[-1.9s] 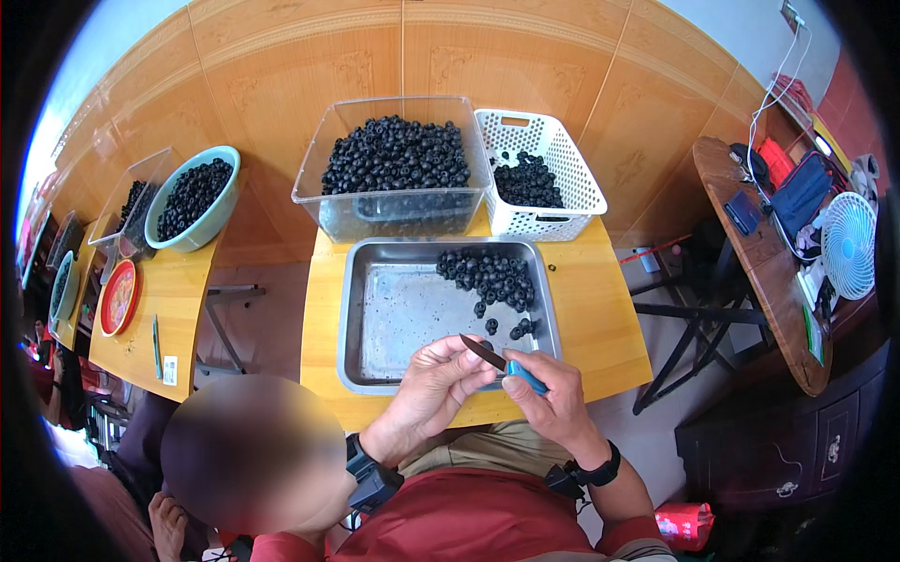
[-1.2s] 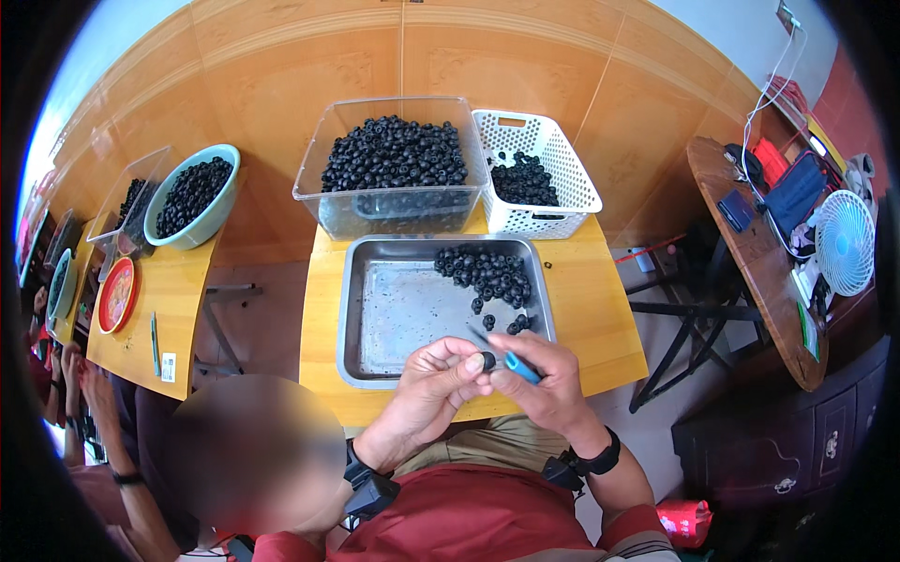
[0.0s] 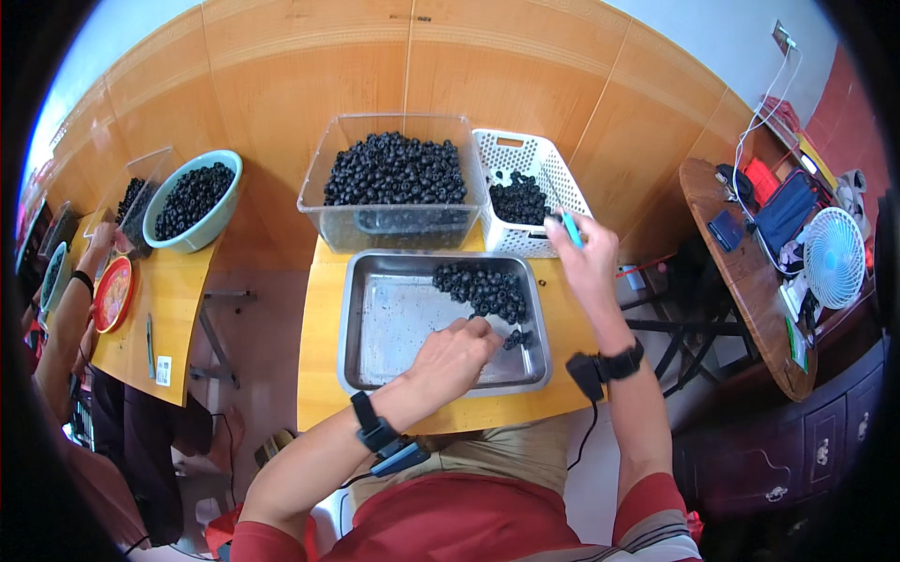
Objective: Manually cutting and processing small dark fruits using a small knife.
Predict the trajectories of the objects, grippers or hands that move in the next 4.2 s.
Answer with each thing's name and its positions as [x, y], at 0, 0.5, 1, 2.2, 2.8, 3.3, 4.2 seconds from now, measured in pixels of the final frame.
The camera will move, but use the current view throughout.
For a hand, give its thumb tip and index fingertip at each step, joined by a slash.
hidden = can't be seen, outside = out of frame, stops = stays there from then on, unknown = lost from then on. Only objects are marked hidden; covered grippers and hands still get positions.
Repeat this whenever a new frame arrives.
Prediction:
small knife with blue handle: [565, 216] [572, 265] [524, 335] [499, 372] [492, 377] [488, 382] [476, 378]
small dark fruit: [489, 339] [495, 345] [495, 340] [484, 355] [476, 361] [464, 365] [459, 378]
left hand: [480, 358]/[497, 340] [490, 354]/[497, 346] [481, 341]/[488, 333] [467, 361]/[476, 350] [461, 367]/[469, 354] [449, 373]/[456, 357] [446, 376]/[453, 368]
right hand: [546, 227]/[557, 217] [560, 274]/[564, 260] [517, 352]/[515, 333] [495, 388]/[500, 358] [491, 391]/[495, 363] [484, 397]/[489, 365] [464, 395]/[463, 359]

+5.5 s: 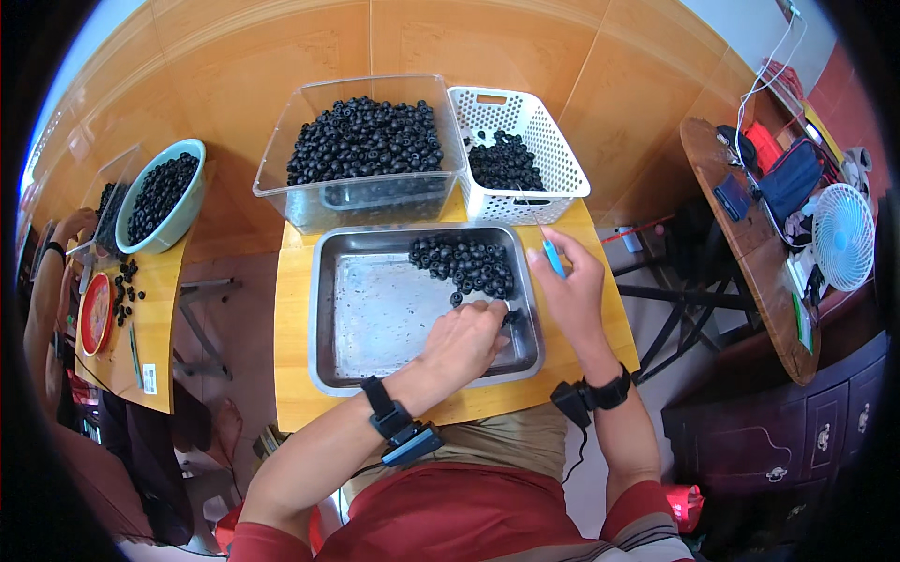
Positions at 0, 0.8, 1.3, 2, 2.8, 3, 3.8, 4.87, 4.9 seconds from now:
small knife with blue handle: [546, 243] [544, 320] [503, 344] [479, 366] [476, 379] [474, 383] [498, 346] [550, 173] [552, 161]
small dark fruit: hidden [475, 332] [481, 352] [458, 362] [456, 367] [451, 371] [431, 388] [532, 174] [537, 163]
left hand: [498, 339]/[498, 317] [477, 335]/[479, 328] [466, 353]/[475, 340] [439, 361]/[447, 348] [441, 373]/[450, 363] unknown
right hand: [533, 253]/[544, 231] [528, 334]/[529, 317] [481, 369]/[481, 350] [477, 385]/[477, 354] [475, 399]/[478, 363] [472, 404]/[475, 367] [499, 363]/[497, 336] [534, 191]/[543, 178] [537, 169]/[547, 156]

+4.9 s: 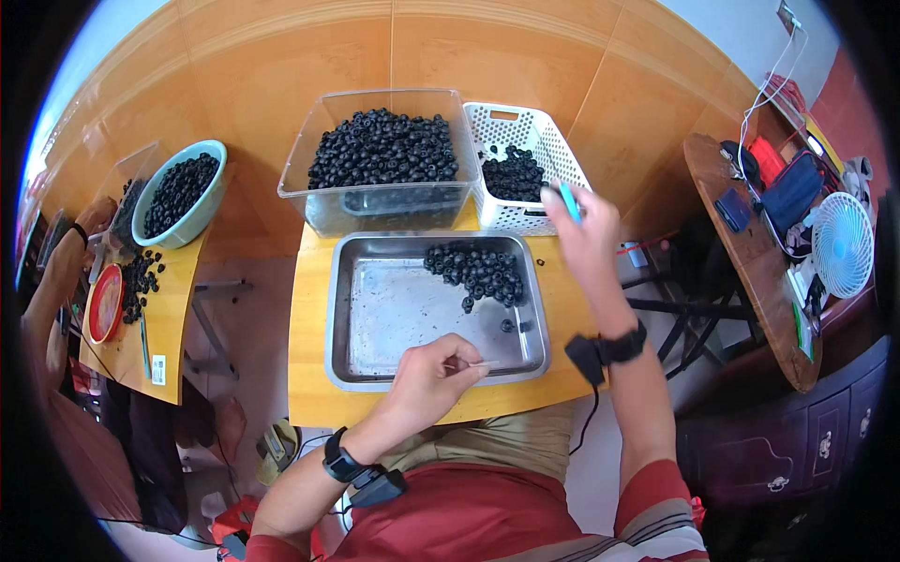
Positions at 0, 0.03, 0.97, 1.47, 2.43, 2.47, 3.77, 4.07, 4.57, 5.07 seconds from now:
small knife with blue handle: [562, 187] [564, 176] [558, 303] [523, 332] [507, 347] [504, 350] [502, 351] [487, 362] [553, 171] [548, 259]
small dark fruit: [506, 326] [506, 326] [492, 327] [505, 339] [486, 348] [485, 348] [478, 364] [478, 368] hidden hidden
left hand: [483, 370]/[476, 362] [488, 368]/[481, 358] [493, 329]/[492, 325] [491, 337]/[497, 331] [473, 354]/[479, 343] [472, 354]/[478, 343] [463, 370]/[467, 356] [467, 369]/[468, 361] [472, 331]/[468, 313] [474, 313]/[471, 309]
right hand: [548, 203]/[556, 191] [550, 182]/[560, 170] [546, 316]/[545, 300] [506, 350]/[505, 334] [504, 363]/[501, 339] [504, 366]/[500, 341] [493, 376]/[491, 341] [478, 382]/[476, 353] [543, 179]/[560, 163] [538, 267]/[545, 250]

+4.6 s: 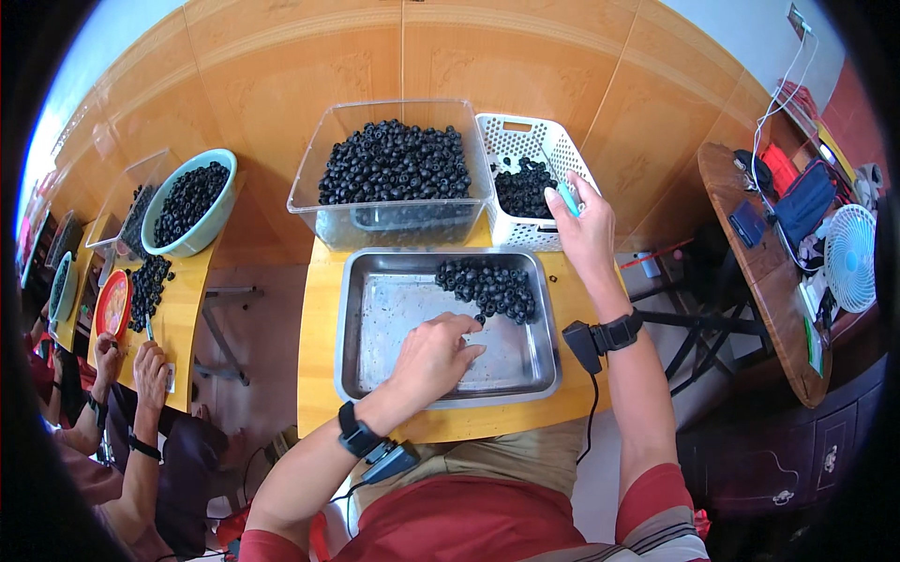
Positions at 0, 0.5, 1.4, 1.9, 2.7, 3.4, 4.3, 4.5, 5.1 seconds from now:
small knife with blue handle: [561, 187] [556, 277] [526, 344] [521, 349] [494, 375] [489, 387] [470, 397] [474, 386] [545, 205]
small dark fruit: [480, 319] [483, 328] [490, 348] [492, 369] [474, 372] [465, 374] [455, 403] [464, 397] hidden
left hand: [479, 349]/[475, 331] [481, 330]/[479, 326] [481, 350]/[489, 339] [479, 371]/[490, 355] [458, 369]/[468, 359] [449, 380]/[459, 369] [447, 398]/[450, 382] [455, 394]/[458, 381] [482, 331]/[481, 313]
right hand: [550, 196]/[568, 179] [546, 285]/[553, 267] [514, 356]/[516, 344] [500, 369]/[495, 363] [492, 393]/[494, 364] [490, 404]/[492, 371] [463, 412]/[458, 381] [470, 401]/[469, 374] [541, 213]/[551, 197]

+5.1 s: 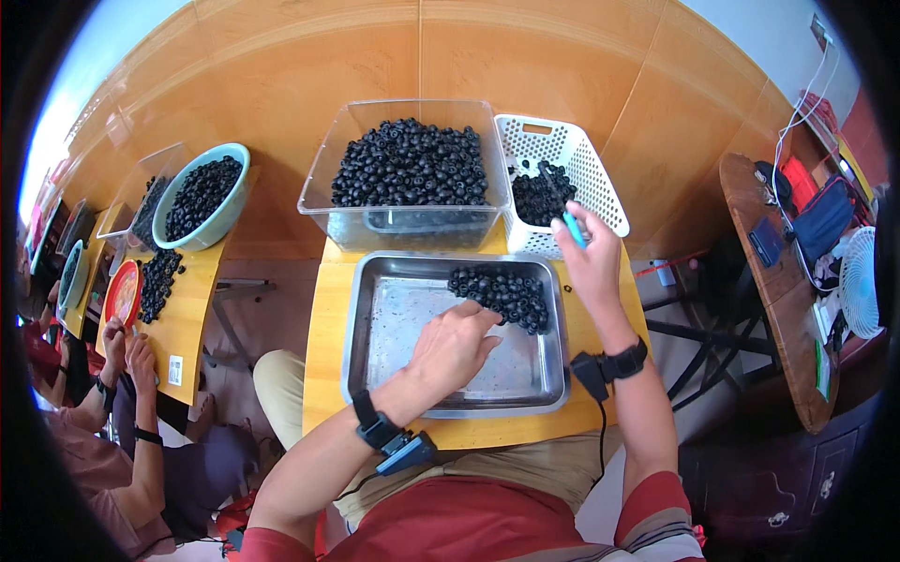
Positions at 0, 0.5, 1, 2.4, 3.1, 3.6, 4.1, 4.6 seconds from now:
small knife with blue handle: [565, 214] [584, 298] [534, 341] [503, 366] [503, 365] [559, 252] [577, 247] [584, 294]
small dark fruit: hidden [505, 330] [504, 341] [488, 354] [486, 368] hidden hidden hidden
left hand: [495, 340]/[494, 322] [499, 337]/[502, 327] [492, 340]/[502, 331] [472, 359]/[481, 347] [470, 367]/[477, 359] [485, 365]/[488, 356] [515, 343]/[521, 321] [520, 331]/[524, 324]
right hand: [561, 221]/[572, 205] [572, 307]/[579, 288] [525, 356]/[526, 335] [507, 381]/[507, 351] [497, 383]/[499, 344] [546, 268]/[556, 249] [569, 255]/[579, 237] [574, 303]/[579, 286]

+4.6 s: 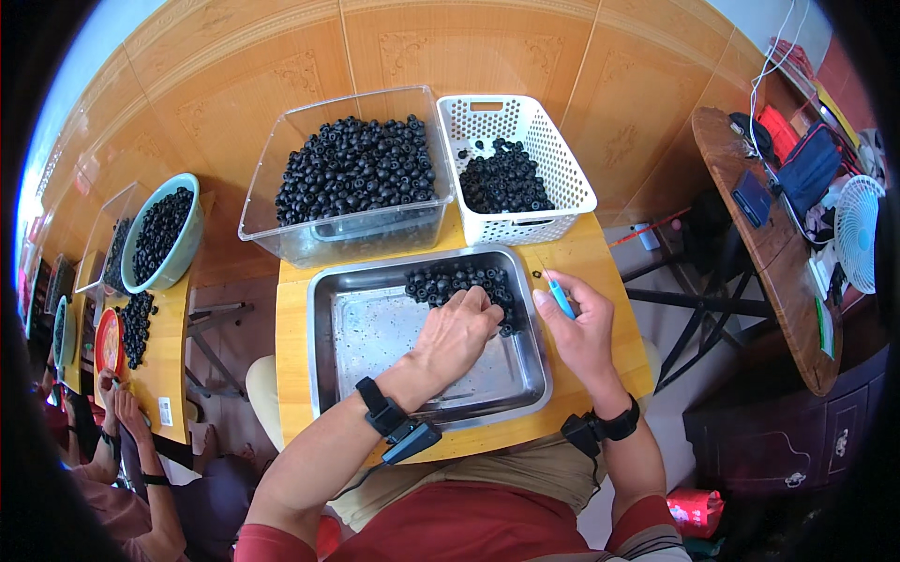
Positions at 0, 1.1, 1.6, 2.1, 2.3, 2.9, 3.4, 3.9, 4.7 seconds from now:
small knife with blue handle: [551, 282] [502, 327] [468, 363] [464, 370] [462, 373] [460, 381] [458, 372] [513, 258] [543, 285]
small dark fruit: hidden [463, 353] [454, 349] [448, 356] [446, 358] [441, 368] [447, 382] hidden hidden
left hand: [489, 329]/[493, 320] [445, 352]/[457, 344] [434, 352]/[445, 350] [430, 362]/[442, 351] [429, 363]/[440, 355] [423, 373]/[434, 360] [427, 379]/[438, 371] [450, 380]/[449, 373] [473, 339]/[473, 323]
right hand: [540, 295]/[546, 273] [486, 351]/[487, 329] [470, 381]/[472, 348] [465, 387]/[467, 354] [464, 389]/[466, 356] [461, 394]/[464, 361] [453, 395]/[450, 357] [498, 276]/[509, 257] [531, 296]/[537, 272]

